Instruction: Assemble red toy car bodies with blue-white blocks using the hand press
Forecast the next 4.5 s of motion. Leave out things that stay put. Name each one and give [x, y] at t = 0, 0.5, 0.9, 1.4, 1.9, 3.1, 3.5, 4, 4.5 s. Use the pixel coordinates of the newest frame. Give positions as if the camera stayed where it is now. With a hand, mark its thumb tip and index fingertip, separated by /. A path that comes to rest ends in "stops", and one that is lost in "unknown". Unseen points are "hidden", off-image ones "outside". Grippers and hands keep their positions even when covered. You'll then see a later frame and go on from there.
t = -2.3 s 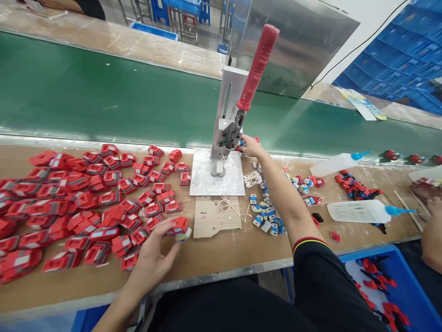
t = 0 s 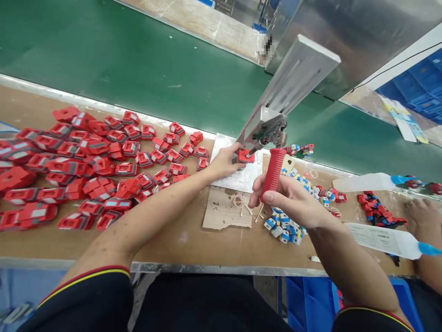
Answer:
red press lever handle: [274, 173] [258, 160] stops
red toy car body: [202, 163] [202, 163] [205, 164] [220, 170] [231, 190] [236, 206] [235, 208] stops
cotton swab: hidden hidden hidden [240, 200] [254, 197] [256, 203] [246, 206] [244, 205] [248, 204]
left hand: [245, 164]/[246, 152] [242, 164]/[245, 146] [199, 169]/[206, 164] [215, 174]/[211, 158] [227, 191]/[225, 180] [243, 215]/[234, 197] [241, 218]/[234, 203] [241, 217]/[236, 203] [237, 213]/[235, 202]
right hand: [257, 191]/[250, 190] [244, 175]/[241, 172] [251, 200]/[252, 196] [240, 199]/[236, 204] [258, 197]/[262, 201] [267, 204]/[271, 206] [255, 206]/[258, 208] [251, 206]/[255, 209] [253, 205]/[258, 211]

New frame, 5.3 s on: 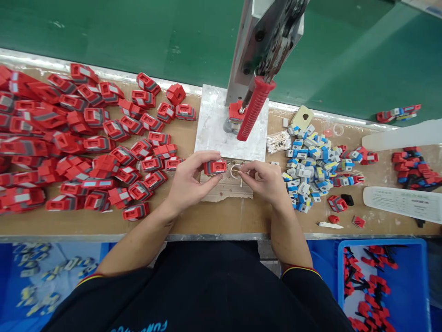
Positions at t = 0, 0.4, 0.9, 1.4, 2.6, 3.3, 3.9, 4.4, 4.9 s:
red toy car body: [215, 167] [221, 173] [222, 173] [220, 173] [219, 174] [202, 165] [212, 168] [209, 171] [211, 164]
blue-white block: hidden hidden hidden hidden hidden hidden [279, 176] [246, 172] [227, 170]
cotton swab: [239, 170] [248, 172] [237, 178] [238, 178] [253, 175] hidden hidden hidden hidden
left hand: [223, 174]/[222, 160] [223, 178]/[229, 165] [223, 177]/[230, 167] [222, 175]/[229, 167] [223, 177]/[226, 167] [209, 171]/[204, 150] [212, 171]/[215, 154] [204, 164]/[217, 154] [216, 172]/[213, 154]
right hand: [239, 171]/[240, 176] [256, 172]/[264, 177] [239, 180]/[246, 185] [243, 177]/[251, 184] [265, 175]/[271, 182] [284, 170]/[285, 165] [289, 186]/[284, 169] [263, 176]/[257, 165] [232, 175]/[228, 159]

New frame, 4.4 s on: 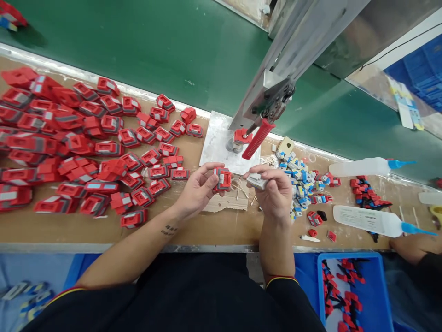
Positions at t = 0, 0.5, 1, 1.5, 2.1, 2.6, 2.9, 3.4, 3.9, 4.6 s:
red press lever handle: [258, 139] [258, 139] [258, 139] [258, 139] [258, 139] [258, 139] [258, 139] [258, 139] [258, 135] outside
assembled red and blue-white toy: [240, 137] [240, 137] [240, 137] [240, 137] [240, 137] [240, 137] [240, 137] [240, 137] [240, 137] [227, 134]
red toy car body: [222, 180] [221, 175] [223, 178] [219, 180] [231, 191] [231, 198] [225, 195] [200, 197] [181, 199] [181, 199]
blue-white block: [256, 181] [238, 180] [234, 185] [229, 187] [233, 206] [232, 213] [228, 214] [186, 204] [184, 208] [184, 208]
left hand: [219, 174]/[224, 167] [224, 182]/[221, 167] [226, 187]/[228, 169] [223, 187]/[225, 167] [229, 212]/[233, 183] [229, 221]/[236, 189] [222, 217]/[228, 190] [180, 205]/[193, 193] [235, 151]/[241, 125] [229, 145]/[229, 132]
right hand: [265, 186]/[259, 177] [237, 185]/[236, 172] [231, 187]/[229, 177] [227, 190]/[226, 180] [230, 219]/[232, 178] [221, 227]/[226, 188] [221, 227]/[222, 188] [225, 212]/[226, 197] [236, 176]/[237, 155] unknown

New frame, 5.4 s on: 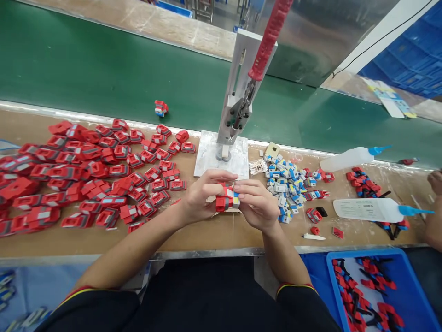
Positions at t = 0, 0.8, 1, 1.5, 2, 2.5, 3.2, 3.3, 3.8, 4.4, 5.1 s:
red press lever handle: [269, 39] [269, 39] [269, 39] [276, 50] [245, 144] [240, 148] [233, 145] stops
assembled red and blue-white toy: [227, 199] [282, 141] stops
red toy car body: hidden [184, 212] [194, 174] [226, 143] stops
red toy car body: [178, 184] [178, 184] [178, 184] [178, 184] [178, 184] [178, 184] [178, 184] [178, 184] [186, 184] [211, 187] [215, 195]
cotton swab: hidden hidden hidden hidden hidden hidden hidden hidden [230, 190] [238, 180] [226, 189]
left hand: [232, 204]/[228, 194] [176, 216]/[193, 209] [198, 178]/[200, 159] [228, 153]/[228, 140] [231, 153]/[229, 142] [230, 156]/[230, 145] [219, 155]/[220, 139] [200, 160]/[203, 152] [190, 187]/[192, 178] [219, 195]/[212, 181] [225, 202]/[219, 193]
right hand: [237, 203]/[236, 200] [260, 131]/[261, 118] [272, 102]/[278, 80] [246, 76]/[270, 14] [234, 150]/[239, 123] [235, 156]/[226, 148] [231, 165]/[233, 156] [236, 177]/[238, 171] [231, 191]/[228, 194] [243, 181]/[247, 183] [230, 188]/[234, 191]

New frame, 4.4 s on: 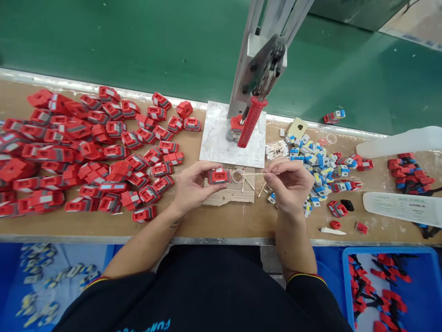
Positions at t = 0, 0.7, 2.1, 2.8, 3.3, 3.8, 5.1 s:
red toy car body: [219, 176] [223, 187] [219, 180] [220, 177] [222, 180] [221, 179] [208, 173]
cotton swab: [254, 172] [237, 182] [247, 178] [246, 175] [236, 183] [237, 182] hidden
left hand: [228, 186]/[220, 168] [236, 196]/[228, 183] [230, 188]/[224, 175] [226, 182]/[225, 172] [227, 184]/[229, 175] [227, 184]/[228, 175] [216, 177]/[211, 164]
right hand: [261, 174]/[266, 177] [243, 182]/[248, 185] [252, 175]/[255, 180] [250, 175]/[253, 180] [239, 184]/[243, 189] [241, 182]/[246, 188] [272, 185]/[268, 183]

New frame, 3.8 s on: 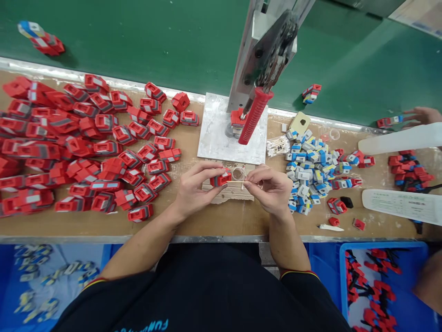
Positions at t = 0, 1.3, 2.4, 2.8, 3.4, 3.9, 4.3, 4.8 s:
red toy car body: [221, 177] [207, 171] [221, 183] [221, 187] [217, 173] [221, 195] [218, 195] [206, 191]
blue-white block: hidden hidden [243, 186] [235, 193] [220, 187] [222, 210] [218, 211] [208, 207]
left hand: [227, 182]/[228, 173] [216, 176]/[210, 161] [226, 196]/[226, 172] [226, 199]/[230, 177] [226, 205]/[221, 171] [223, 228]/[216, 185] [222, 225]/[215, 185] [210, 211]/[201, 190]
right hand: [242, 180]/[247, 187] [272, 183]/[268, 180] [230, 207]/[232, 176] [222, 215]/[222, 184] [225, 191]/[220, 181] [216, 225]/[217, 181] [213, 219]/[213, 183] [211, 224]/[214, 185]

